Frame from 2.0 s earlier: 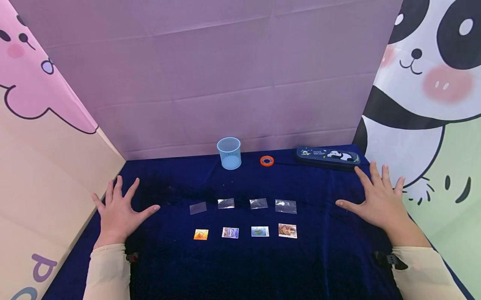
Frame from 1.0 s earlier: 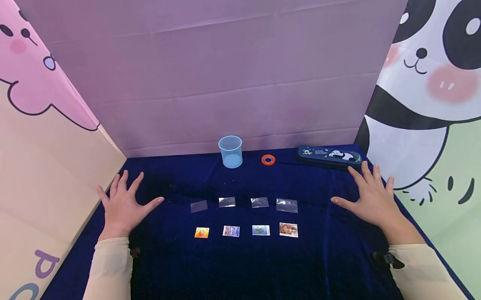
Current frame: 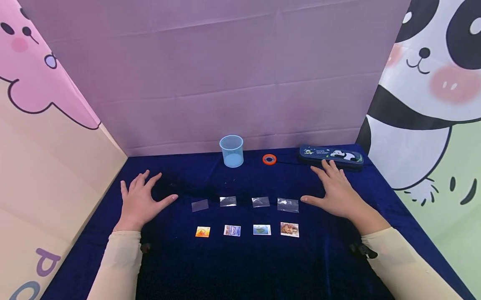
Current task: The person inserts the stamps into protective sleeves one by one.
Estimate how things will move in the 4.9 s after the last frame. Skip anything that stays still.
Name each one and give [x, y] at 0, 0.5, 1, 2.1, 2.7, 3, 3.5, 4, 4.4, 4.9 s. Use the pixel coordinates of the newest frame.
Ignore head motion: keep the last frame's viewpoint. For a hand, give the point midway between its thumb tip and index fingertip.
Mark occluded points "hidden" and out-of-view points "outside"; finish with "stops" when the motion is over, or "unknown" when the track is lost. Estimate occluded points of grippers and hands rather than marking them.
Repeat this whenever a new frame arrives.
clear plastic sleeve: [200, 206] [200, 206] [200, 206] [200, 205] [188, 201] [186, 197] [182, 195] [180, 195] stops
left hand: [181, 183] [187, 186] [195, 191] [204, 204] [195, 201] [191, 202] [189, 197] [186, 197] stops
right hand: [313, 181] [296, 181] [276, 188] [249, 203] [240, 207] [233, 209] [219, 220] [216, 227] stops

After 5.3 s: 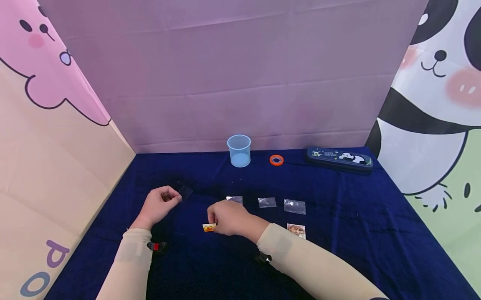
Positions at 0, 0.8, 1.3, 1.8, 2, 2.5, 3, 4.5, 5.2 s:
orange and yellow stamp: [210, 227] [231, 202] [245, 186] [262, 171] [263, 168] [269, 162] [267, 163] [264, 163] [261, 167]
clear plastic sleeve: [184, 193] [184, 184] [186, 168] [199, 156] [210, 156] [230, 161] [239, 165] [246, 167] [246, 168]
left hand: [192, 196] [191, 182] [194, 168] [212, 153] [221, 152] [238, 158] [243, 164] [248, 167] [248, 167]
right hand: [224, 226] [243, 200] [257, 183] [273, 168] [275, 166] [281, 160] [280, 161] [277, 161] [275, 164]

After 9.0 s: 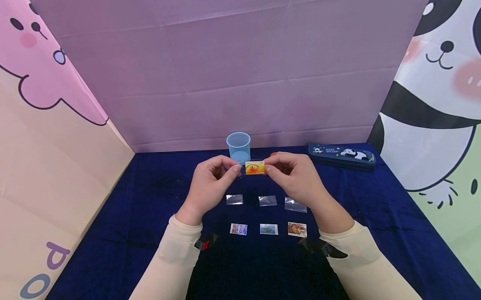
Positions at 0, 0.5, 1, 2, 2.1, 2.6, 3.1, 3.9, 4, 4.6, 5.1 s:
orange and yellow stamp: [255, 168] [254, 169] [252, 170] [251, 171] [251, 171] [249, 170] [248, 170] [241, 169] [237, 167] [215, 166] [203, 173]
clear plastic sleeve: [251, 167] [252, 168] [251, 169] [251, 170] [251, 170] [251, 169] [250, 170] [244, 169] [240, 167] [217, 166] [206, 173]
left hand: [249, 169] [249, 168] [250, 168] [252, 170] [252, 170] [252, 171] [251, 170] [244, 167] [239, 165] [219, 164] [210, 170]
right hand: [273, 166] [272, 168] [270, 169] [270, 170] [270, 171] [270, 167] [271, 166] [270, 169] [270, 169] [258, 183] [251, 196]

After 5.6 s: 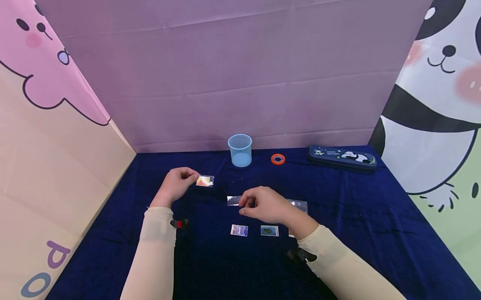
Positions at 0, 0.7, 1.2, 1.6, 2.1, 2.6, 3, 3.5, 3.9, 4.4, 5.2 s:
orange and yellow stamp: [204, 181] [200, 196] [200, 199] stops
purple stamp: [239, 231] [239, 231] [239, 231] [240, 232] [241, 231] [241, 229] [244, 220] [252, 209] [258, 193] [270, 175] [277, 171]
clear plastic sleeve: [205, 181] [202, 196] [202, 199] [202, 200] [202, 202] stops
left hand: [209, 175] [206, 189] [206, 192] [206, 194] [206, 195] [208, 193] [216, 187] [234, 188] [242, 192] [245, 196] [243, 199]
right hand: [249, 207] [252, 217] [251, 223] [252, 226] [253, 228] [254, 224] [258, 216] [263, 203] [268, 189] [281, 172] [287, 167]

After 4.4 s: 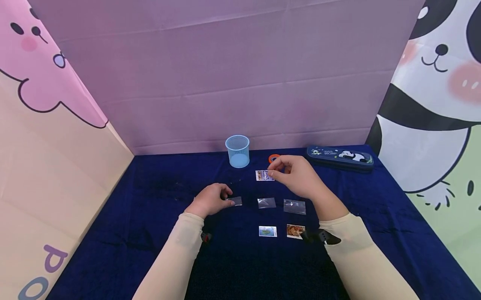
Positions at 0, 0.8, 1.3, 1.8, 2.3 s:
purple stamp: [265, 175] [271, 170] [273, 169] stops
clear plastic sleeve: [234, 202] [234, 203] [233, 196] [229, 182] [221, 171]
left hand: [243, 197] [240, 199] [240, 196] [234, 182] [227, 171]
right hand: [277, 172] [283, 167] [286, 165] stops

